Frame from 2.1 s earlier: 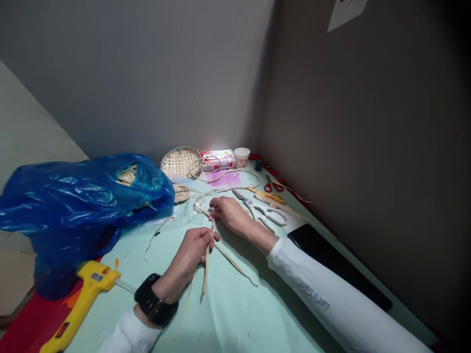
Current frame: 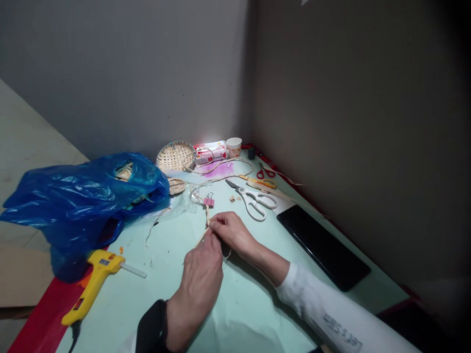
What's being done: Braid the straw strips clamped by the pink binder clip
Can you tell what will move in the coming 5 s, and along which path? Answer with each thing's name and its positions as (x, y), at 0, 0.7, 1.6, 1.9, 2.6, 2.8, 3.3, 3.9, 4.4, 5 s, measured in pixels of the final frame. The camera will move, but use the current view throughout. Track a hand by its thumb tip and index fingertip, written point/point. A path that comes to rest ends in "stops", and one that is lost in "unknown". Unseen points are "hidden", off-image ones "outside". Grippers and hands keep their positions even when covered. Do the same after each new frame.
braided bunch of straw strips: (208, 227) (213, 229) (209, 231) (207, 237) (212, 233) (213, 233) (215, 227) (216, 231) stops
left hand: (212, 251)/(220, 239) (216, 225)/(213, 231) (216, 229)/(207, 236) (214, 231)/(205, 238) (211, 236)/(206, 248) (211, 236)/(212, 250) (215, 229)/(216, 234) (220, 237)/(218, 229) (220, 234)/(216, 241) (218, 237)/(211, 242)
right hand: (214, 226)/(211, 234) (213, 226)/(210, 232) (214, 246)/(210, 245) (207, 242)/(212, 243) (216, 228)/(223, 239) (217, 229)/(219, 241) (216, 229)/(219, 237) (218, 231)/(218, 237) (220, 233)/(219, 234) (227, 248)/(220, 244)

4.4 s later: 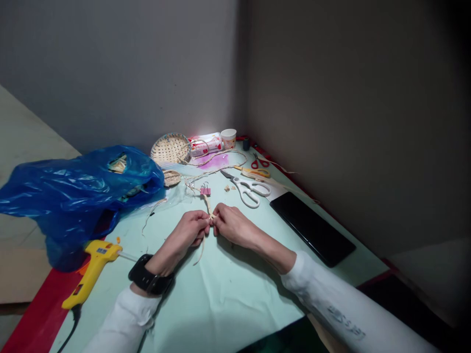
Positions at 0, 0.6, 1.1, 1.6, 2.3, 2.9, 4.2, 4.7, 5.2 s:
long single straw strip: (268, 181) (268, 181) (268, 181) (268, 181) (268, 181) (268, 181) (268, 181) (267, 183) (275, 195)
left hand: (214, 220)/(211, 227) (213, 223)/(206, 228) (212, 221)/(206, 227) (210, 221)/(204, 235) (220, 241)/(222, 249) (218, 215)/(214, 217) (216, 213)/(212, 225) (212, 210)/(208, 225) (211, 210)/(207, 225)
right hand: (215, 219)/(214, 221) (221, 233)/(215, 230) (215, 217)/(217, 220) (211, 216)/(216, 229) (212, 216)/(210, 227) (216, 219)/(211, 222) (221, 227)/(220, 229) (250, 170)/(251, 171) (230, 170)/(235, 176)

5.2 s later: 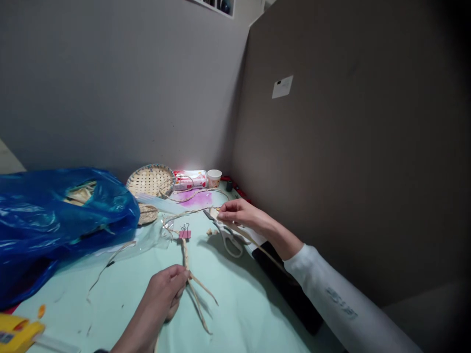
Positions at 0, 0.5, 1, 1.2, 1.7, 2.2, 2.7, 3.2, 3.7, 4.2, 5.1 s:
long single straw strip: (259, 247) (251, 325) (251, 337) (266, 335) (261, 333) (263, 332) (265, 334) (262, 333) (201, 288) (231, 303) hidden
left hand: (196, 264)/(186, 282) (193, 269)/(186, 286) (194, 269)/(188, 285) (194, 268)/(189, 283) (195, 268)/(188, 284) (196, 268)/(190, 279) (195, 268)/(190, 289) (199, 267)/(188, 284) (194, 270)/(186, 290) (194, 276)/(187, 288) (192, 275)/(188, 295)
right hand: (219, 216)/(222, 222) (208, 263)/(203, 263) (207, 269)/(205, 274) (206, 275)/(202, 283) (204, 277)/(201, 294) (206, 281)/(204, 294) (210, 289)/(211, 300) (202, 275)/(196, 277) (203, 289)/(197, 291) (198, 277)/(209, 296) (202, 289)/(196, 292)

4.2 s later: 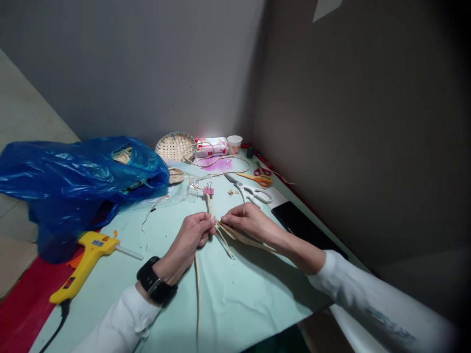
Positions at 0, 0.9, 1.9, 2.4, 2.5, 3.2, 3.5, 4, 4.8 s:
long single straw strip: (250, 242) hidden (207, 267) hidden hidden hidden hidden hidden hidden
left hand: (218, 220)/(213, 229) (217, 219)/(214, 232) (216, 220)/(212, 216) (210, 226)/(213, 228) (208, 228)/(210, 235) (220, 241)/(218, 253) (225, 222)/(221, 224) (221, 226)/(218, 234) (218, 223)/(216, 234)
right hand: (222, 220)/(231, 235) (225, 231)/(220, 233) (213, 218)/(215, 230) (214, 220)/(217, 235) (215, 221)/(216, 235) (216, 221)/(219, 232) (217, 221)/(216, 231) (222, 225)/(219, 223) (220, 237)/(217, 239)

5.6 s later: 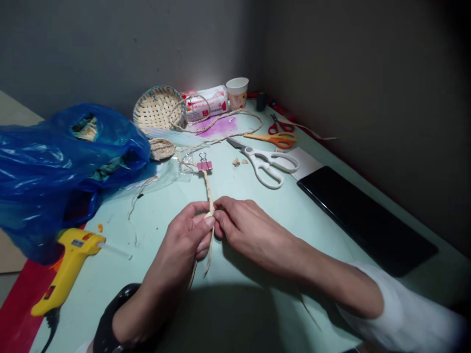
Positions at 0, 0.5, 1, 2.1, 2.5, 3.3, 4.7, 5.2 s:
braided bunch of straw strips: (211, 213) (210, 214) (208, 217) (215, 219) (214, 222) (211, 222) (205, 221) (209, 224)
left hand: (221, 216)/(215, 212) (209, 219)/(215, 224) (204, 221)/(211, 223) (227, 220)/(224, 233) (220, 223)/(211, 230) (213, 227)/(204, 233) (208, 228)/(208, 248) (201, 233)/(204, 248)
right hand: (218, 215)/(218, 229) (216, 214)/(215, 230) (214, 215)/(216, 230) (214, 223)/(215, 236) (220, 220)/(216, 218) (219, 232)/(220, 245) (203, 220)/(226, 239) (211, 219)/(222, 247)

